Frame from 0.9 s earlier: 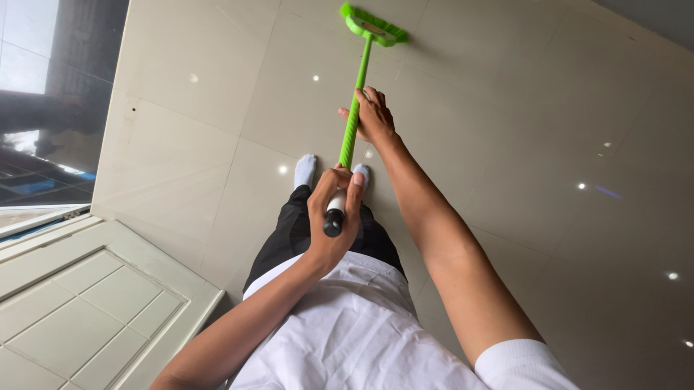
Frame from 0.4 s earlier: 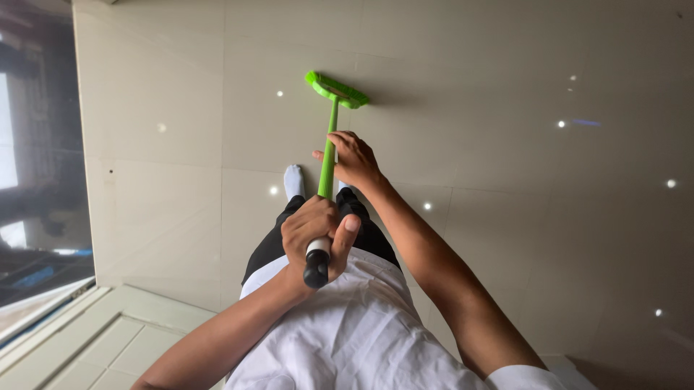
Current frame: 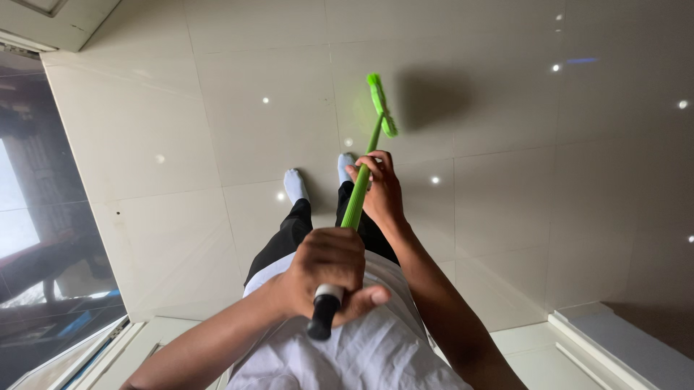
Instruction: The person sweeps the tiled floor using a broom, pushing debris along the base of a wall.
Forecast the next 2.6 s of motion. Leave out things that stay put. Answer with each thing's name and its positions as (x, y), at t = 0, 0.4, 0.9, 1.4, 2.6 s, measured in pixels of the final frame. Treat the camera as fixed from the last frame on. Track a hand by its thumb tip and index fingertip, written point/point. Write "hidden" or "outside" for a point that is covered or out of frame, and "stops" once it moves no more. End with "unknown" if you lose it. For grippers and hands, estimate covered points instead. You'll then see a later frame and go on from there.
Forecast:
green broom: (363, 175) (373, 169) (312, 147) (341, 177) (279, 181)
left hand: (382, 285)/(336, 291) (368, 191)/(346, 211) (329, 201)/(299, 229) (322, 207)/(294, 225) (238, 200)/(215, 228)
right hand: (348, 169)/(360, 165) (367, 155)/(379, 157) (303, 136)/(313, 137) (340, 160)/(348, 168) (284, 161)/(293, 176)

